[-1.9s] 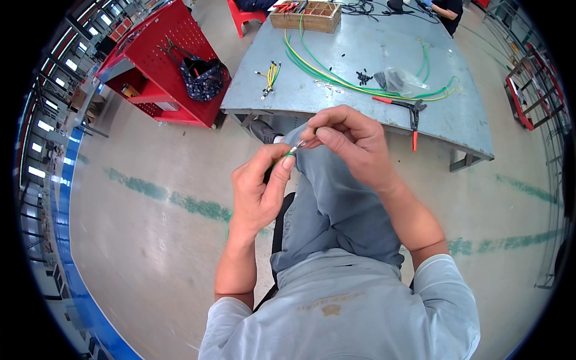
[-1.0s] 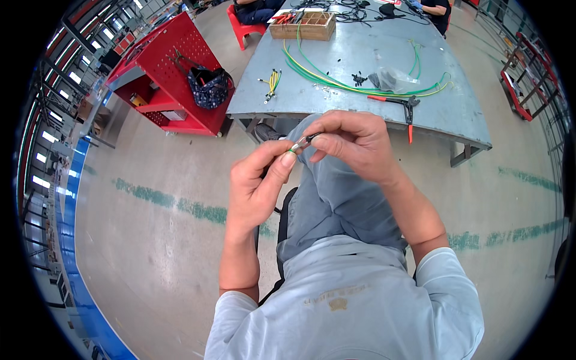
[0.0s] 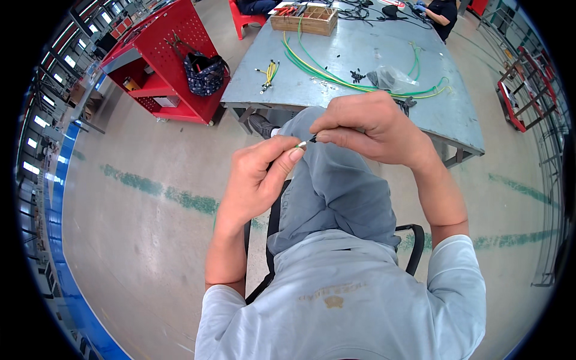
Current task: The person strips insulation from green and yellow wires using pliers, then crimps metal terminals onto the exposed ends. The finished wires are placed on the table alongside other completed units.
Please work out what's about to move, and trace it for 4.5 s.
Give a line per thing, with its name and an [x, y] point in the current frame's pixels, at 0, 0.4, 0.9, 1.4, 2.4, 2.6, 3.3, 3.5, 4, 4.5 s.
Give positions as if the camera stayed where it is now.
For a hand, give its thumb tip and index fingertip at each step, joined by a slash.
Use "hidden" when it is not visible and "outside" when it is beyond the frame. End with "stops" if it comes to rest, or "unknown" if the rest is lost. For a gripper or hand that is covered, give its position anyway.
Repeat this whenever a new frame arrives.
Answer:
long yellow-green wire with terminals: [298, 147] [300, 148] [301, 154] [299, 156] [298, 155] [302, 161] [297, 171] [298, 173] [301, 181] [302, 182]
small black insulating sleeve: [313, 139] [313, 144] [311, 148] [309, 153] [317, 145] [319, 153] [317, 164] [318, 166] [315, 175] [316, 177]
left hand: [297, 152]/[300, 147] [298, 152]/[301, 149] [302, 159]/[304, 152] [297, 164]/[301, 156] [290, 165]/[293, 167] [294, 172]/[295, 175] [288, 179]/[287, 170] [288, 182]/[287, 173] [292, 189]/[292, 184] [294, 190]/[292, 186]
right hand: [324, 139]/[319, 130] [322, 146]/[319, 141] [316, 155]/[314, 147] [322, 155]/[318, 146] [328, 149]/[324, 141] [329, 159]/[324, 151] [335, 160]/[330, 156] [332, 175]/[325, 166] [323, 184]/[326, 174] [319, 187]/[322, 174]

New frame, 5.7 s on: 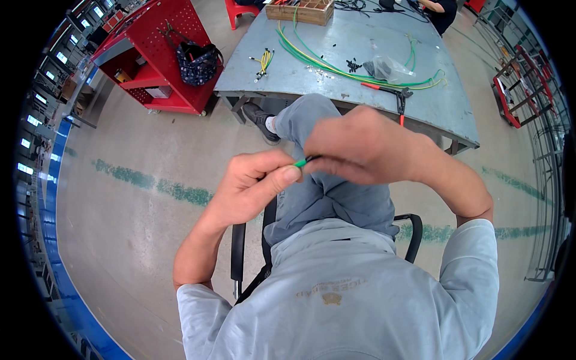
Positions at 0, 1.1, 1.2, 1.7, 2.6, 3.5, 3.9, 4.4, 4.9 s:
long yellow-green wire with terminals: [299, 164] [297, 145] [296, 141] [287, 110] [291, 166] [275, 301] [270, 264] [360, 219] [377, 214]
small black insulating sleeve: [310, 159] [304, 140] [303, 136] [344, 60] hidden hidden hidden hidden hidden
left hand: [293, 172]/[298, 177] [299, 149]/[309, 151] [299, 146]/[309, 147] [267, 142]/[272, 139] [157, 135]/[153, 137] [190, 198]/[232, 106] [233, 109]/[231, 65] [291, 77]/[261, 2] [297, 86]/outside
right hand: [317, 172]/[321, 157] [322, 133]/[321, 129] [322, 128]/[322, 124] [339, 74]/[319, 70] [500, 84]/[496, 85] outside outside/[331, 10] [308, 25]/[307, 44] [354, 23]/[304, 34]

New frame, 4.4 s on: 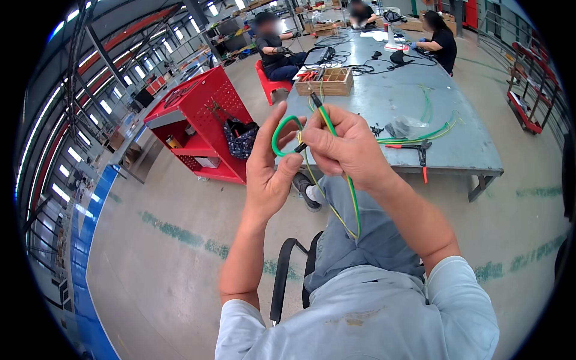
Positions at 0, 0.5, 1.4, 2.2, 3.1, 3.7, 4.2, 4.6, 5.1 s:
long yellow-green wire with terminals: [356, 239] [367, 235] [347, 226] [297, 235] [358, 208] [362, 149] [378, 138] [361, 112] [361, 112]
left hand: [304, 157]/[284, 109] [306, 162]/[277, 106] [260, 142]/[236, 104] [101, 161]/[119, 162] [223, 98]/[228, 95] [277, 95]/[281, 96] [324, 91]/[326, 93] [338, 134]/[337, 135] [306, 147]/[298, 153]
right hand: [308, 127]/[311, 136] [332, 119]/[308, 131] [368, 132]/[343, 130] [429, 158]/[417, 168] [473, 152]/[466, 153] [459, 136]/[454, 138] [450, 121]/[447, 122] [396, 120]/[395, 121] [351, 146]/[350, 150]

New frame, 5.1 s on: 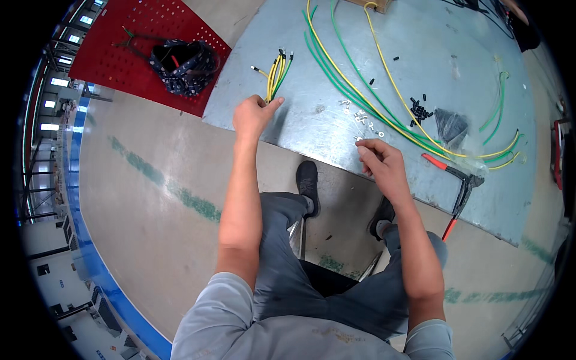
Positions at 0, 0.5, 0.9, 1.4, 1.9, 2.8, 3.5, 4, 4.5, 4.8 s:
short yellow-green wire with ring terminals: [283, 77] [283, 62] [390, 93] [354, 112] [329, 122] [313, 116] [314, 118] [308, 122] [314, 129] [319, 132]
left hand: [275, 103]/[261, 111] [274, 86]/[277, 97] [352, 130]/[355, 141] [323, 83]/[341, 84] [296, 79]/[312, 72] [286, 76]/[301, 68] [285, 77]/[301, 69] [286, 76]/[305, 71] [310, 81]/[328, 83] [319, 85]/[335, 91]
right hand: [361, 149]/[357, 147] [357, 137]/[352, 137] [389, 101]/[374, 97] [358, 119]/[344, 125] [339, 128]/[326, 144] [318, 143]/[314, 159] [324, 140]/[313, 156] [322, 143]/[316, 159] [329, 147]/[325, 161] [333, 150]/[332, 165]

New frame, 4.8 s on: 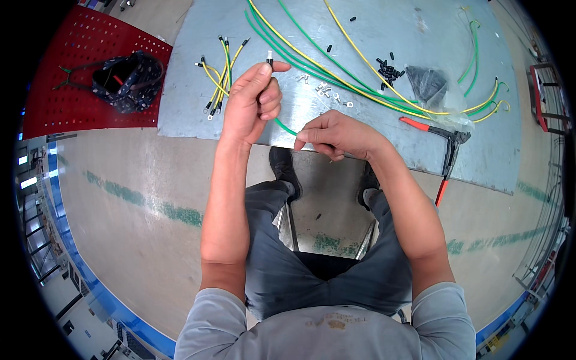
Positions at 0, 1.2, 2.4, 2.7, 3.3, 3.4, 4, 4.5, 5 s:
long yellow-green wire with terminals: [398, 95] [398, 95] [398, 95] [398, 95] [398, 95] [398, 95] [394, 85] [390, 89] [426, 71]
short yellow-green wire with ring terminals: [277, 121] [250, 105] [235, 111] [234, 116] [217, 82] [219, 82] [223, 73] stops
left hand: [267, 67]/[288, 68] [209, 77]/[220, 69] [196, 74]/[207, 78] [186, 90]/[196, 94] [222, 78]/[219, 72] [222, 79]/[210, 71] [284, 78]/[274, 66] [293, 82]/[285, 70] [314, 81]/[307, 68]
right hand: [299, 136]/[302, 151] [310, 98]/[294, 101] [285, 141]/[286, 147] [276, 148]/[277, 153] [296, 125]/[299, 124] [307, 118]/[310, 117] [393, 100]/[396, 97] [408, 106]/[404, 101] [431, 88]/[437, 80]

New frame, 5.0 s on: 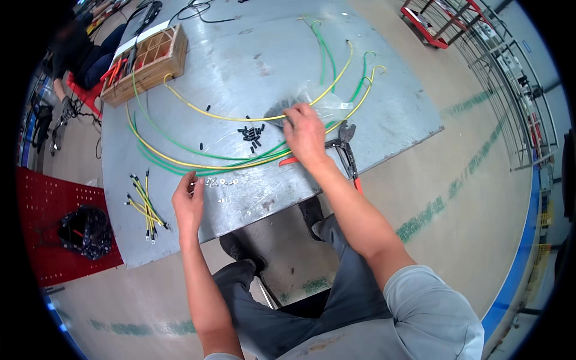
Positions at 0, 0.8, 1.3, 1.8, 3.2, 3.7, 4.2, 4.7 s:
long yellow-green wire with terminals: [265, 119] [264, 104] [226, 95] [231, 101] stops
long green wire: hidden [262, 161] [262, 161] [262, 161] [271, 157] [294, 146] [331, 166] [388, 184]
clear plastic bag of black sleeves: [304, 106] [319, 96] stops
left hand: [200, 181]/[193, 173] [224, 169]/[221, 158] [224, 164]/[221, 155] [227, 163]/[225, 156] [204, 157]/[198, 153] [181, 167]/[175, 168] [191, 156]/[185, 131] [242, 213]/[238, 202]
right hand: [287, 123]/[286, 113] [290, 122]/[292, 103] [235, 114]/[235, 101] [280, 94]/[284, 84] [340, 58]/[340, 63] [347, 47]/[348, 52] [425, 59]/[417, 58] [516, 123]/[515, 114]

